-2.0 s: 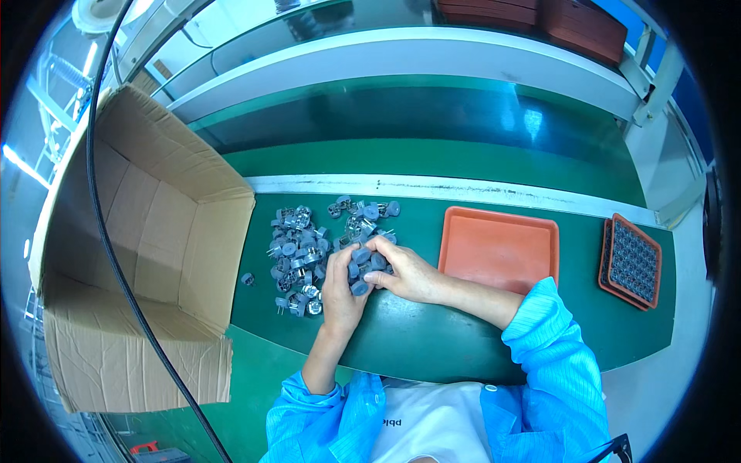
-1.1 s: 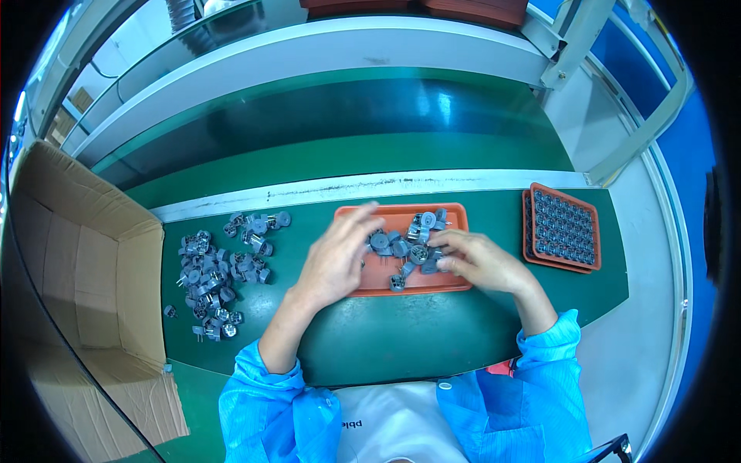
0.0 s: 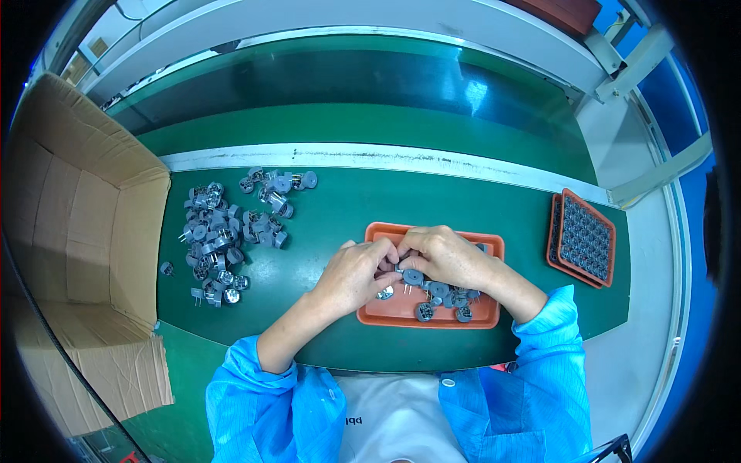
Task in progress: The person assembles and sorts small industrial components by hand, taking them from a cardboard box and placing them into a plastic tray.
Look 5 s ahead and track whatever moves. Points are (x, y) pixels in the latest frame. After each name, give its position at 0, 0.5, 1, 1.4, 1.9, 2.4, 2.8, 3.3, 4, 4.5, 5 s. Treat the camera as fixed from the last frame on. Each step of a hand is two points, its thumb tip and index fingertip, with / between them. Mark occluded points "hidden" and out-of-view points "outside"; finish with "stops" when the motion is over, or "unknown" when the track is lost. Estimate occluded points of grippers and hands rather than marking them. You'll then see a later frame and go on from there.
round gray pinned component: (391, 266) (389, 240) (391, 241) (385, 239) stops
round gray pinned component: hidden hidden hidden hidden (412, 269) (405, 240) stops
round gray pinned component: hidden hidden hidden hidden hidden hidden hidden (411, 295) (419, 260) (420, 241) (422, 241)
round gray pinned component: hidden hidden hidden hidden hidden (393, 277) (393, 277) (393, 277) (393, 260) (394, 256) (438, 245)
left hand: (394, 278)/(391, 262) (390, 253)/(391, 242) (390, 254)/(389, 243) (397, 273)/(400, 259) (399, 284)/(407, 273) (378, 257)/(386, 244) (387, 251)/(382, 244) (393, 260)/(400, 249) (398, 278)/(399, 256) (384, 250)/(402, 247) (400, 276)/(403, 268)
right hand: (404, 268)/(401, 258) (423, 273)/(423, 266) (423, 252)/(422, 246) (418, 269)/(418, 261) (423, 264)/(424, 260) (422, 247)/(426, 239) (421, 258)/(418, 249) (418, 299)/(418, 293) (432, 271)/(432, 262) (429, 262)/(432, 251) (445, 245)/(449, 239)

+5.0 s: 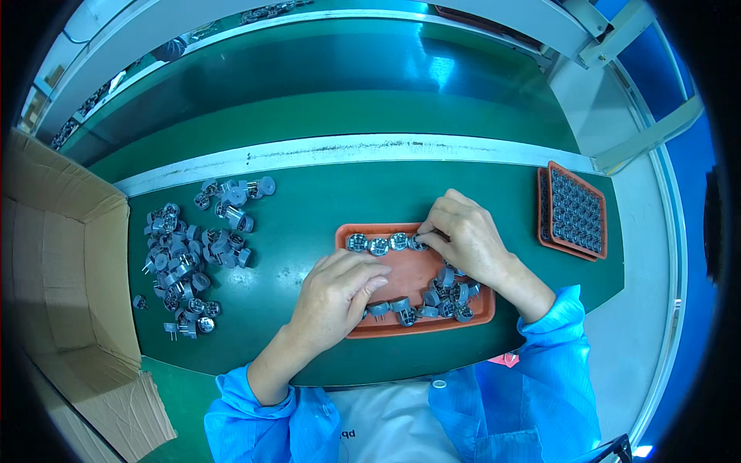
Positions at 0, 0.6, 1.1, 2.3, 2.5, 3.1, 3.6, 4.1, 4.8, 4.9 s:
handful of gray pinned components: (434, 301) (453, 287) (458, 294) (444, 286) (442, 285) (460, 278) (433, 294) (430, 307) stops
round gray pinned component: hidden hidden (467, 248) (435, 239) stops
round gray pinned component: hidden hidden hidden hidden hidden hidden (445, 292) (460, 247) (453, 239) (453, 239)
left hand: (379, 282)/(381, 272) (447, 304)/(450, 251) (446, 288)/(448, 272) (441, 307)/(437, 264) (445, 306)/(436, 266) (452, 302)/(445, 247) (420, 277)/(431, 268) (379, 258)/(403, 254) (426, 297)/(424, 285) (432, 304)/(425, 295)
right hand: (425, 239)/(429, 233) (466, 282)/(456, 259) (467, 258)/(467, 249) (449, 294)/(441, 267) (451, 293)/(443, 270) (462, 276)/(458, 253) (441, 306)/(439, 275) (470, 257)/(466, 247) (443, 296)/(446, 272) (434, 306)/(437, 284)

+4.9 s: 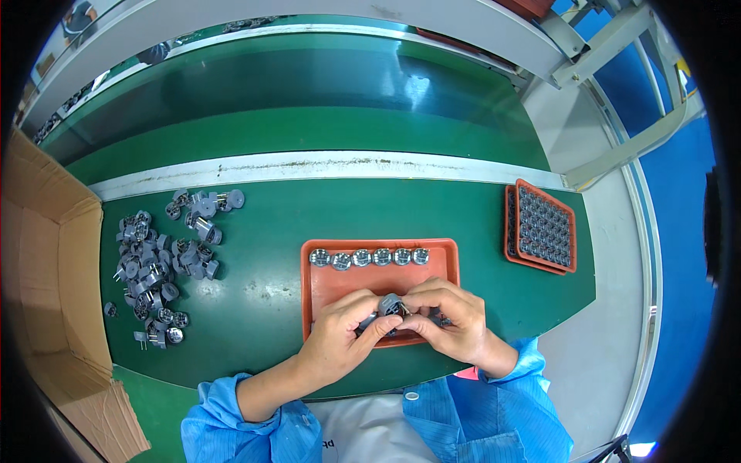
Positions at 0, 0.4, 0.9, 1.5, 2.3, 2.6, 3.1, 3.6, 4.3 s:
handful of gray pinned components: (395, 322) (395, 322) (395, 322) (395, 322) (395, 322) (395, 322) (395, 322) (395, 322) (340, 330)
round gray pinned component: (391, 306) (433, 265) (438, 255) stops
round gray pinned component: hidden hidden (323, 280) (349, 285) hidden hidden (321, 276) stops
round gray pinned component: hidden hidden (327, 307) (287, 306) (310, 294) (311, 304) (343, 281) stops
left hand: (399, 319)/(391, 311) (371, 305)/(390, 308) (329, 297)/(336, 247) (301, 309)/(296, 264) (306, 296)/(321, 271) (326, 318)/(308, 284) (320, 314)/(315, 295) (323, 289)/(325, 279) (339, 335)/(339, 307)
right hand: (400, 321)/(403, 300) (444, 261)/(447, 256) (434, 264)/(436, 252) (351, 276)/(351, 269) (330, 318)/(312, 306) (332, 308)/(334, 293) (360, 276)/(361, 273) (357, 287)/(363, 280) (358, 330)/(345, 297)

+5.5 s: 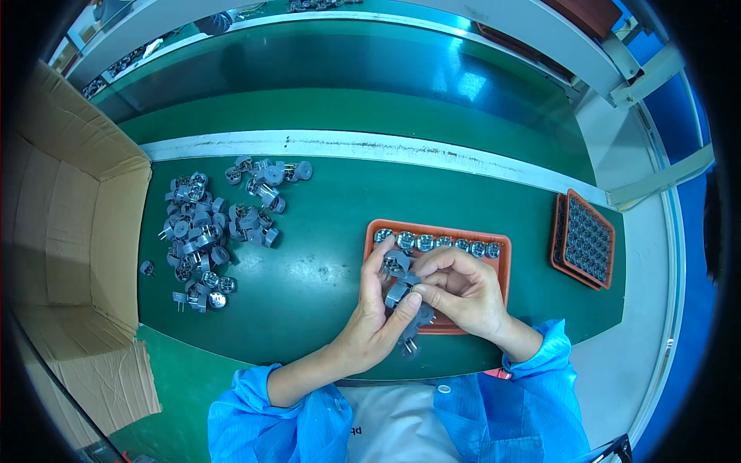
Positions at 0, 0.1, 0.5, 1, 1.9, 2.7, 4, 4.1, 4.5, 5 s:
handful of gray pinned components: (404, 293) (405, 294) (392, 298) (326, 226) (333, 271) (398, 316) (428, 349) (429, 348) (434, 345) (430, 327)
round gray pinned component: hidden hidden (408, 230) (407, 207) (427, 259) stops
round gray pinned component: hidden hidden hidden (378, 306) (378, 303) (446, 261) stops
round gray pinned component: hidden hidden hidden hidden hidden (417, 303) (465, 263) stops
round gray pinned component: hidden hidden hidden hidden hidden hidden hidden hidden (443, 331) (476, 268)
left hand: (419, 297)/(390, 236) (415, 290)/(387, 230) (389, 246)/(395, 222) (311, 192)/(342, 178) (315, 234)/(342, 214) (392, 295)/(413, 286) (445, 317)/(457, 339) (443, 315)/(458, 337) (434, 317)/(457, 334) (420, 290)/(446, 294)
right hand: (417, 294)/(415, 274) (417, 291)/(415, 268) (407, 237)/(394, 221) (404, 209)/(404, 194) (397, 308)/(389, 295) (427, 307)/(430, 287) (452, 332)/(444, 317) (456, 327)/(449, 314) (457, 333)/(452, 319) (478, 269)/(485, 262)

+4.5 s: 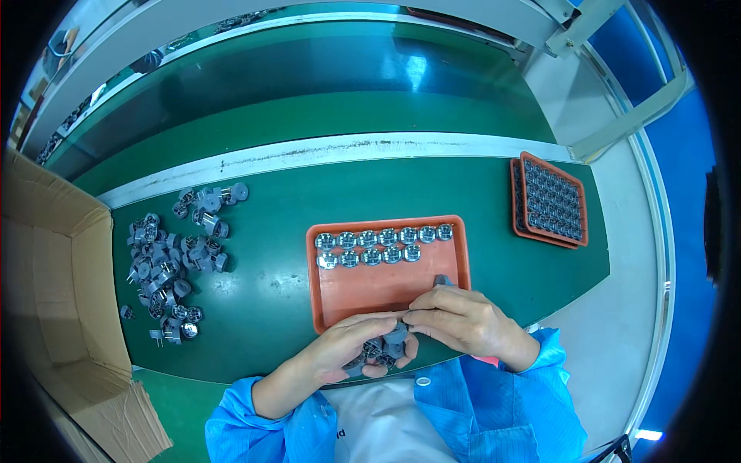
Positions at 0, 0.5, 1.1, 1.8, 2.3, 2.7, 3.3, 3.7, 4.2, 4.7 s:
handful of gray pinned components: (381, 346) (375, 328) (417, 302) (402, 294) (412, 302) (414, 307) (378, 306) (360, 312) (358, 309) (334, 304)
round gray pinned component: (402, 326) (433, 254) stops
round gray pinned component: hidden hidden hidden (432, 290) (432, 293) (448, 261) (449, 252) stops
left hand: (391, 314)/(421, 326) (372, 289)/(403, 287) (432, 329)/(435, 303) (394, 307)/(411, 289) (409, 317)/(423, 297) (402, 315)/(424, 299) (380, 328)/(383, 287) (359, 330)/(355, 299) (357, 320)/(344, 289) (336, 310)/(337, 279)
right hand: (420, 325)/(410, 312) (436, 253)/(441, 246) (449, 300)/(440, 286) (441, 294)/(443, 283) (435, 295)/(435, 285) (455, 260)/(456, 254) (426, 323)/(426, 295) (375, 321)/(363, 289) (384, 313)/(387, 304) (356, 330)/(364, 315)

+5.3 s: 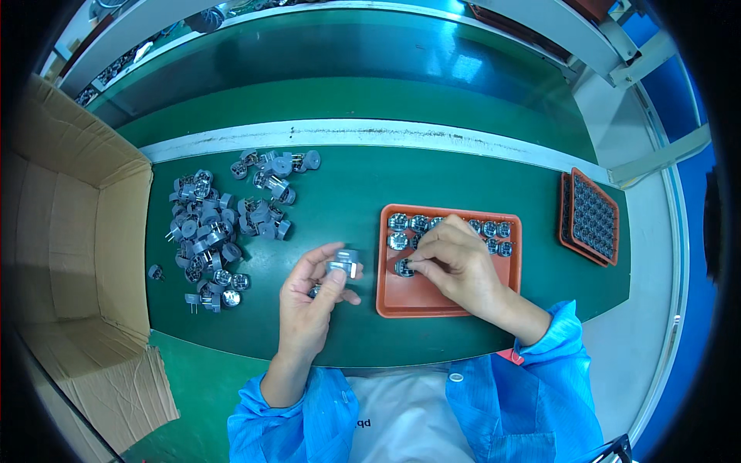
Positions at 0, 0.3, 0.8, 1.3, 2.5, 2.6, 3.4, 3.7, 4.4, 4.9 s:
handful of gray pinned components: (338, 269) (364, 281) (383, 297) (374, 285) (399, 317) (398, 321) (412, 323) (414, 330) (419, 317) (417, 311)
round gray pinned component: hidden hidden (415, 285) (417, 284) (419, 262) stops
round gray pinned component: hidden hidden hidden hidden (419, 312) (427, 316) (440, 261) stops
round gray pinned component: hidden hidden hidden hidden hidden hidden hidden (430, 328) (431, 311) (463, 268)
left hand: (342, 271)/(342, 245) (368, 283)/(368, 256) (392, 301)/(389, 280) (378, 285)/(387, 264) (421, 324)/(424, 290) (418, 328)/(424, 301) (416, 328)/(432, 270) (412, 334)/(433, 284) (431, 319)/(431, 307) (428, 322)/(431, 303)
right hand: (413, 275)/(415, 266) (409, 263)/(408, 245) (421, 298)/(420, 287) (428, 284)/(435, 279) (430, 315)/(436, 301) (433, 307)/(440, 301) (425, 326)/(416, 300) (431, 335)/(430, 320) (434, 332)/(439, 312) (472, 265)/(471, 259)

